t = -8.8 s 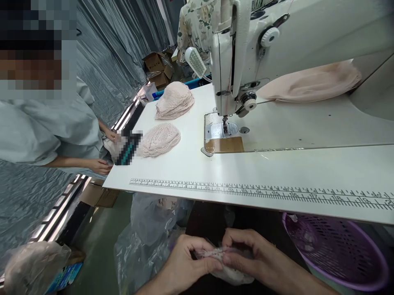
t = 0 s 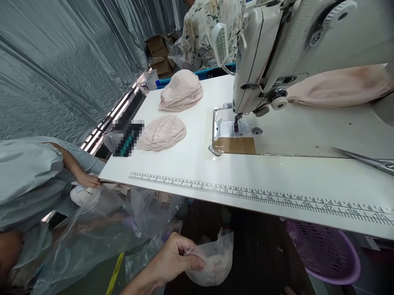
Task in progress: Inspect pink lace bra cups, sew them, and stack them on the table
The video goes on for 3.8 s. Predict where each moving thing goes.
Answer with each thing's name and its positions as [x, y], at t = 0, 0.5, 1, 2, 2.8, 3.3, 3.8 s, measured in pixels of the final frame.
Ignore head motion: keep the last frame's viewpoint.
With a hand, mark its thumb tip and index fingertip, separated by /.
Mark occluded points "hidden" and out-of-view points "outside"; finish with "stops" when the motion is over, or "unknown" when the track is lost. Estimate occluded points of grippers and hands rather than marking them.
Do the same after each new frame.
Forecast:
pink lace bra cup: [212, 262] [209, 257] [211, 276] [207, 268] [209, 272] [210, 269] [213, 268]
left hand: [208, 263]/[193, 271] [206, 257]/[195, 260] [192, 273]/[181, 262] [183, 263]/[181, 266] [199, 276]/[200, 277] [202, 283]/[190, 279] [207, 274]/[194, 279]

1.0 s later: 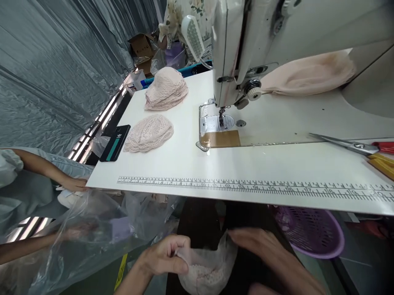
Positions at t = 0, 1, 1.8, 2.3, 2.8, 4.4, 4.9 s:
pink lace bra cup: [207, 269] [203, 262] [205, 266] [205, 263] [208, 261] hidden [177, 225]
left hand: [187, 270]/[178, 260] [178, 261]/[179, 263] [194, 271]/[197, 271] [197, 277]/[187, 275] [202, 268]/[191, 275] unknown

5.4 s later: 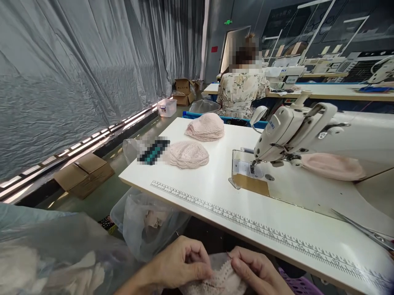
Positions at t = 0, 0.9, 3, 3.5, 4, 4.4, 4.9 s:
pink lace bra cup: [215, 279] outside hidden hidden outside outside outside
left hand: [218, 276]/[207, 275] [216, 285]/[217, 290] unknown
right hand: [230, 260]/[233, 284] [222, 290]/outside unknown

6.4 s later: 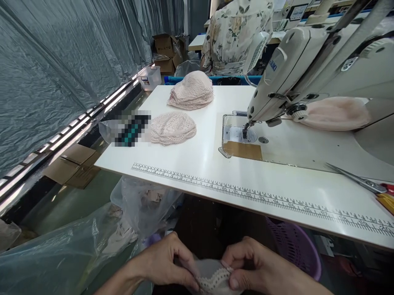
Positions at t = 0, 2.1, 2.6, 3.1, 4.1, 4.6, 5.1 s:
pink lace bra cup: [212, 277] [177, 105] [195, 92] [194, 86] stops
pink lace bra cup: hidden hidden hidden [178, 130] [170, 127] stops
left hand: outside/[205, 285] [151, 101]/[166, 95] [186, 82]/[183, 79] [182, 102]/[185, 96] [183, 128]/[188, 130] [183, 132]/[190, 133] [182, 127]/[188, 130]
right hand: [226, 289]/[222, 284] [194, 68]/[193, 76] [206, 69]/[208, 69] [202, 92]/[204, 90] [196, 129]/[193, 133] [197, 126]/[191, 127] [195, 123]/[189, 128]

